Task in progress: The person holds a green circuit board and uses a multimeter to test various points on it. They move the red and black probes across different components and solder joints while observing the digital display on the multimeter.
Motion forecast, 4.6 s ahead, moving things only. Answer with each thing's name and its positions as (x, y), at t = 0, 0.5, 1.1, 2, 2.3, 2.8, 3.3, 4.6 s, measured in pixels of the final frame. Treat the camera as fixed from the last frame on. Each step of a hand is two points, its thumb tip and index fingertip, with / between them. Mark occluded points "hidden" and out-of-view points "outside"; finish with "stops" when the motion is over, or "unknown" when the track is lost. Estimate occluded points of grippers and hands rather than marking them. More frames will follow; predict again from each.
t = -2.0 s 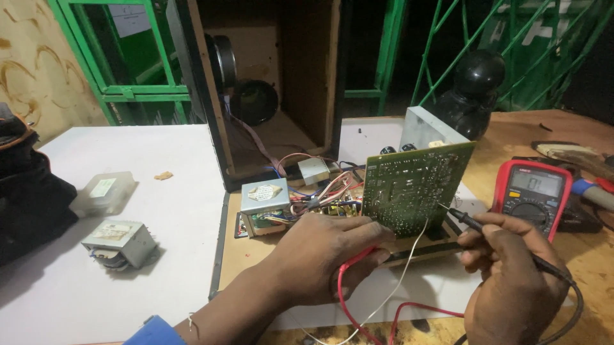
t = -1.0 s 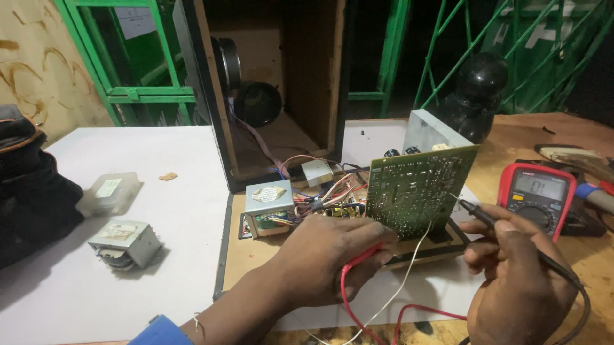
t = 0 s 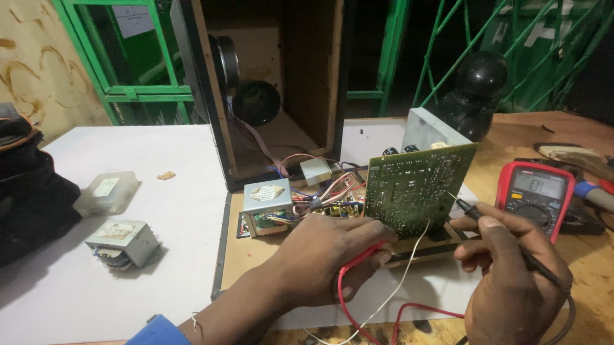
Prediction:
black multimeter probe: (482, 219) (478, 220) (478, 220) (474, 213) (475, 212) (474, 209) (472, 203) (456, 207)
red multimeter probe: (361, 257) (360, 256) (361, 255) (362, 256) (362, 256) (362, 256) (360, 257) (346, 265)
left hand: (383, 254)/(390, 243) (383, 254)/(390, 242) (384, 253)/(392, 241) (382, 256)/(390, 241) (383, 257)/(389, 241) (384, 255)/(389, 241) (382, 256)/(389, 241) (366, 248)/(359, 257)
right hand: (488, 221)/(476, 207) (482, 221)/(472, 209) (484, 222)/(474, 208) (486, 224)/(472, 205) (484, 223)/(470, 206) (486, 220)/(482, 210) (486, 223)/(472, 193) (471, 225)/(457, 195)

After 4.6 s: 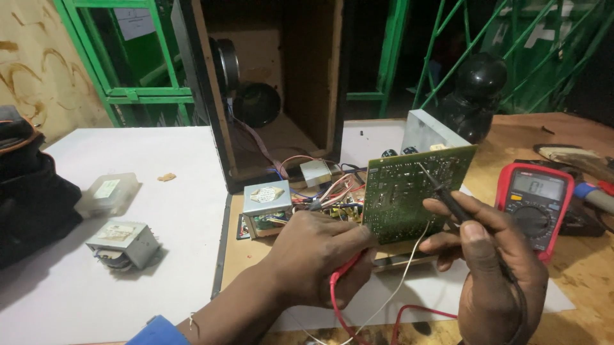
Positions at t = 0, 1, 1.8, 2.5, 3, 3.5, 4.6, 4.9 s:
black multimeter probe: (456, 208) (454, 208) (452, 209) (452, 208) (455, 209) (450, 220) (452, 207) (453, 208)
red multimeter probe: (346, 265) (342, 271) (340, 262) (342, 261) (346, 264) (352, 271) (327, 292) (332, 280)
left hand: (366, 249)/(359, 258) (341, 285)/(350, 270) (356, 256)/(360, 254) (355, 265)/(361, 255) (362, 257)/(362, 256) (373, 261)/(372, 256) (363, 267)/(372, 242) (365, 259)/(369, 245)
right hand: (470, 226)/(456, 196) (466, 225)/(454, 198) (463, 226)/(452, 197) (463, 224)/(454, 197) (467, 223)/(455, 198) (462, 227)/(451, 206) (458, 224)/(453, 197) (458, 223)/(454, 198)

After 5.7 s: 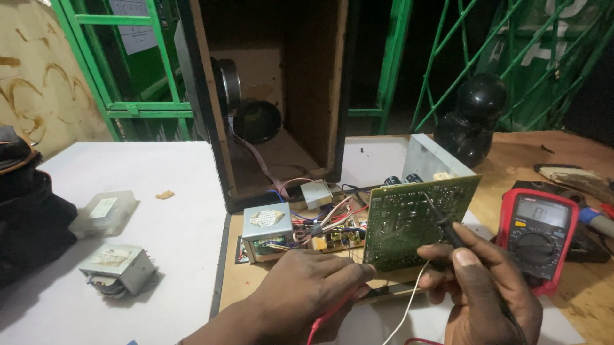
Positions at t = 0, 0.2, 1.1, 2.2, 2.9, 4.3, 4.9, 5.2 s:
black multimeter probe: (454, 238) (452, 238) (449, 241) (446, 240) (435, 242) (428, 247) stops
red multimeter probe: (332, 310) (331, 308) (337, 299) stops
right hand: (461, 256)/(457, 228) (458, 256)/(456, 227) (452, 256)/(452, 231) (455, 253)/(452, 233) (443, 253)/(442, 230) (416, 256)/(426, 233) stops

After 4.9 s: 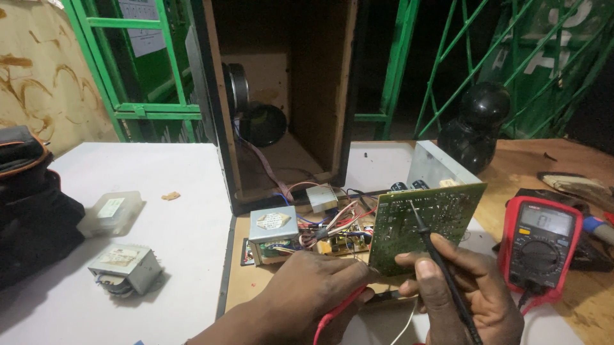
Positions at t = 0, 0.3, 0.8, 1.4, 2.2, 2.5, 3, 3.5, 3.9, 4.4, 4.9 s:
right hand: (423, 262)/(433, 240) (424, 261)/(434, 239) (434, 260)/(436, 238) (450, 262)/(455, 239) (448, 259)/(453, 237) (447, 258)/(450, 237) stops

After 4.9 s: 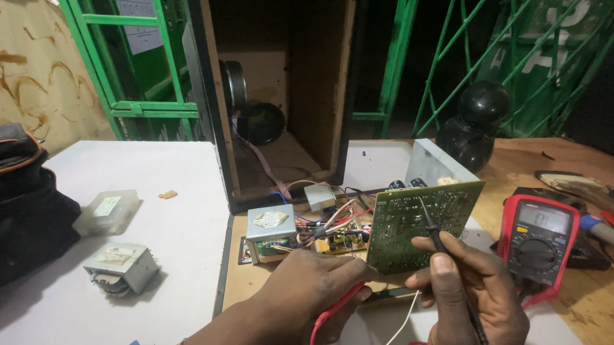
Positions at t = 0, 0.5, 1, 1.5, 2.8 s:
black multimeter probe: (439, 245) (439, 247) (448, 254) (431, 264) (430, 264)
right hand: (442, 256)/(444, 238) (429, 261)/(442, 238) (455, 258)/(452, 245) (434, 262)/(434, 254) (434, 261)/(431, 256)

